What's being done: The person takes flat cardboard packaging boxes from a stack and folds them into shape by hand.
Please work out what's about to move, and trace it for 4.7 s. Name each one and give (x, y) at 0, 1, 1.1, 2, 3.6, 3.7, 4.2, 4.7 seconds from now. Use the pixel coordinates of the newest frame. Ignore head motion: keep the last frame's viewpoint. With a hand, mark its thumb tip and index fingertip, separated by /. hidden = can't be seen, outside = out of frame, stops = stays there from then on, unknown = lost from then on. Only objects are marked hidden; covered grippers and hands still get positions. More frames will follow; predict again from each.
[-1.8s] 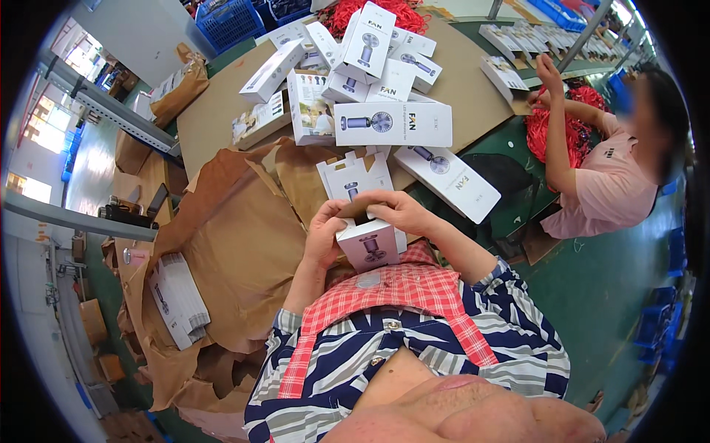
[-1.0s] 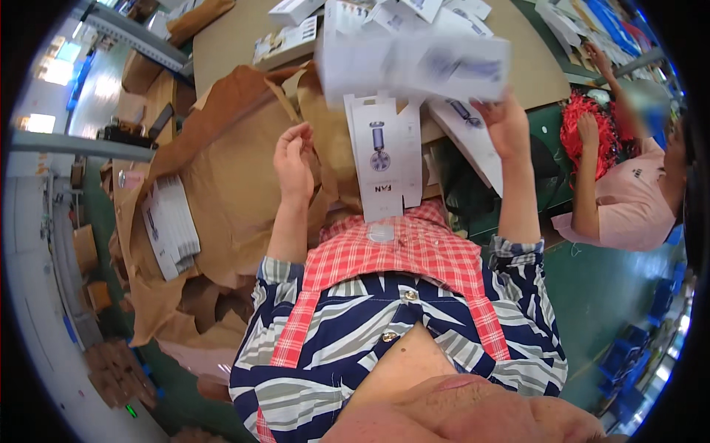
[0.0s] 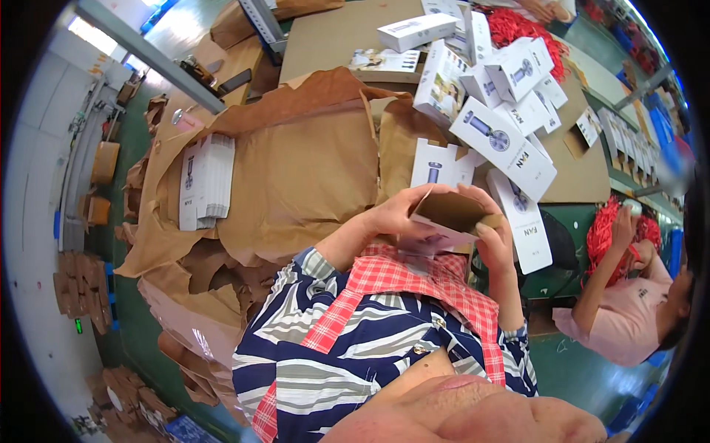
white fan packaging box: (444, 224) (436, 231) (435, 231) (477, 183) hidden hidden hidden hidden
white fan packaging box: (442, 169) (442, 169) (442, 169) (442, 169) (435, 222) (440, 224) (434, 230) (433, 228)
left hand: (436, 235)/(453, 193) (429, 202)/(440, 191) (430, 201)/(439, 197) (386, 155)/(396, 150) (451, 186)/(444, 164) (443, 187)/(440, 168) (431, 195)/(439, 184) (428, 200)/(440, 190)
right hand: (479, 227)/(470, 187) (465, 206)/(456, 191) (464, 208)/(455, 196) (545, 180)/(532, 165) (470, 188)/(466, 167) (465, 190)/(462, 169) (457, 203)/(449, 189) (452, 214)/(448, 188)

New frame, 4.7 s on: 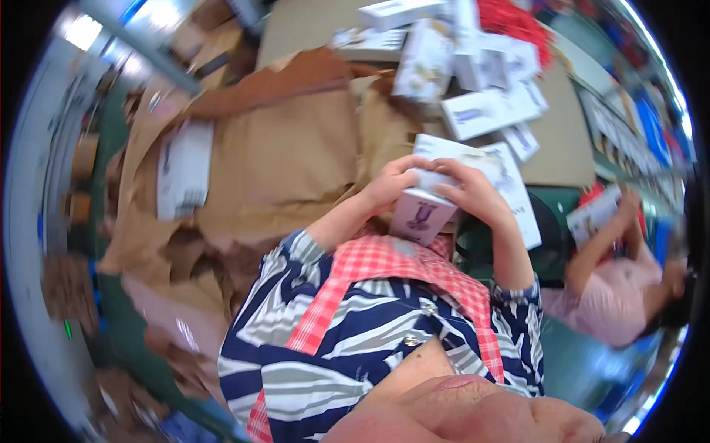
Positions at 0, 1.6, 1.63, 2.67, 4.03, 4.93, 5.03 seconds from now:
stack of flat white fan boxes: (184, 168) (222, 188) (225, 190) (257, 184) (406, 164) (472, 164) (452, 178)
large brown wrapping paper: (283, 155) (283, 155) (283, 155) (283, 155) (177, 303) (184, 267) (184, 267)
left hand: (418, 179)/(431, 170) (236, 205)/(249, 200) (246, 208)/(259, 201) (276, 199)/(287, 191) (280, 211)/(282, 197) (421, 161)/(406, 120) (404, 182)/(387, 144)
right hand: (443, 194)/(440, 168) (343, 195)/(337, 181) (330, 197)/(327, 180) (253, 184)/(271, 171) (426, 193)/(434, 162) (454, 205)/(463, 181) (434, 211)/(449, 188)

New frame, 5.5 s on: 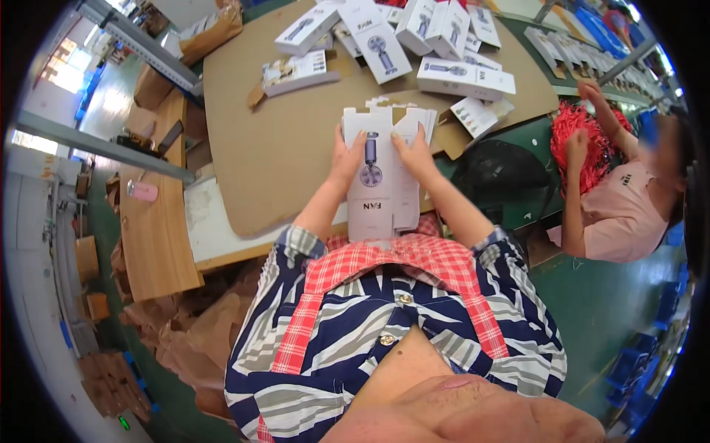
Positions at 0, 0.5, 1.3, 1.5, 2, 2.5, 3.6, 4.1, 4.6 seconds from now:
white fan packaging box: (377, 177) (379, 170) (373, 192) (372, 192) (378, 201) (378, 194) (427, 2) stops
white fan packaging box: hidden hidden hidden hidden (388, 128) (388, 128) (375, 191) (378, 194) (382, 197)
left hand: (360, 134)/(346, 126) (372, 153)/(352, 127) (351, 161)/(354, 135) (353, 158)/(359, 134) (355, 165)/(364, 163) (355, 177)/(356, 160) (360, 191)/(357, 152) (338, 169)/(343, 141) (348, 168)/(354, 161)
right hand: (397, 135)/(418, 123) (407, 150)/(431, 119) (377, 144)/(370, 127) (387, 153)/(372, 143) (391, 157)/(381, 151) (390, 181)/(378, 142) (392, 175)/(373, 137) (390, 142)/(367, 124) (385, 156)/(366, 146)

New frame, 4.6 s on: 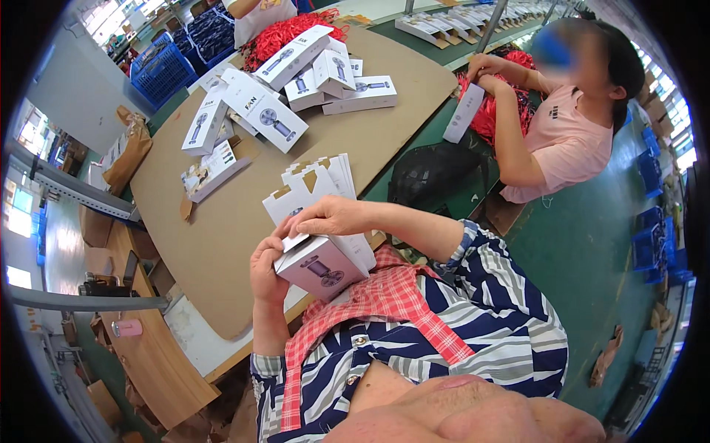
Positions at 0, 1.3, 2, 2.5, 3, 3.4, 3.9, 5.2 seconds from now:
white fan packaging box: (319, 264) (334, 47) hidden hidden hidden hidden hidden hidden
white fan packaging box: (293, 207) (316, 238) (302, 264) (316, 264) (319, 271) (315, 246) (296, 54) hidden
white fan packaging box: hidden hidden hidden (261, 228) (261, 228) (293, 235) (318, 240) (323, 260)
left hand: (281, 252)/(282, 244) (295, 207)/(261, 202) (312, 248)/(283, 227) (279, 246)/(274, 221) (293, 253)/(302, 252) (236, 250)/(237, 236) (285, 212)/(262, 203) (277, 250)/(272, 219)
right hand: (303, 230)/(284, 228) (326, 191)/(339, 165) (318, 213)/(292, 185) (314, 222)/(301, 215) (307, 235)/(300, 230) (314, 229)/(293, 199) (318, 196)/(332, 176) (300, 225)/(283, 219)

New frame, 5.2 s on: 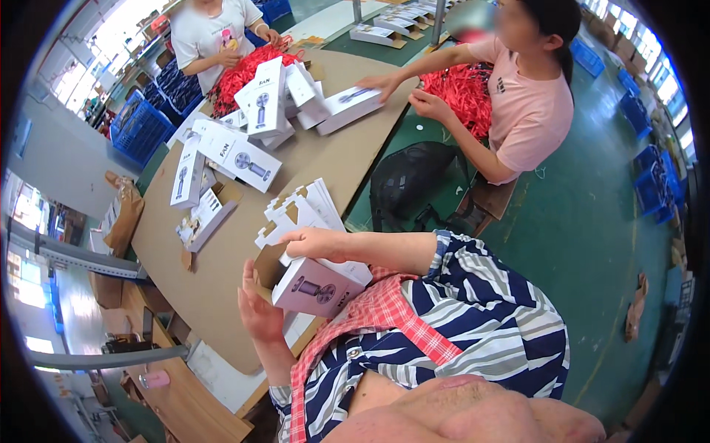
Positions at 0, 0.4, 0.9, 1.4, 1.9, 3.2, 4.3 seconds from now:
white fan packaging box: (315, 284) (314, 287) (313, 287) (314, 279) (261, 90) hidden hidden
white fan packaging box: (286, 225) (286, 225) (286, 225) (286, 225) (315, 258) (313, 283) (234, 176)
left hand: (269, 282)/(260, 254) (275, 292)/(272, 283) (292, 297)/(289, 286) (301, 284)/(262, 256) (265, 248)/(252, 243) (277, 280)/(264, 254) (219, 290)/(213, 279)
right hand: (287, 255)/(272, 252) (294, 272)/(281, 269) (296, 279)/(274, 268) (312, 276)/(279, 248) (314, 195)/(321, 180) (292, 249)/(281, 242) (291, 175)/(290, 148)

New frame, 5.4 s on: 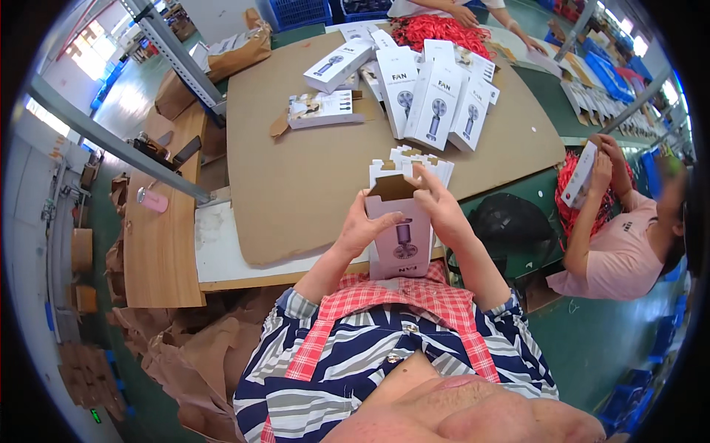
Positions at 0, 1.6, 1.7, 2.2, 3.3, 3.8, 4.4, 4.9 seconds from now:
white fan packaging box: (398, 230) (408, 76) (414, 64) (479, 59) hidden hidden hidden hidden
white fan packaging box: hidden (398, 220) (398, 220) (397, 224) (396, 243) (402, 242) (405, 173) (459, 51)
white fan packaging box: hidden hidden hidden hidden (406, 181) (406, 181) (406, 181) (399, 219)
left hand: (397, 216)/(384, 189) (327, 178)/(328, 163) (327, 178)/(327, 163) (379, 211)/(364, 185) (367, 216)/(372, 188) (373, 219)/(379, 214) (309, 179)/(313, 165) (389, 193)/(369, 168)
right hand: (430, 190)/(417, 163) (465, 133)/(467, 127) (461, 138)/(467, 133) (418, 196)/(434, 171) (406, 208)/(394, 195) (408, 217)/(394, 210) (436, 166)/(440, 134) (416, 187)/(433, 174)

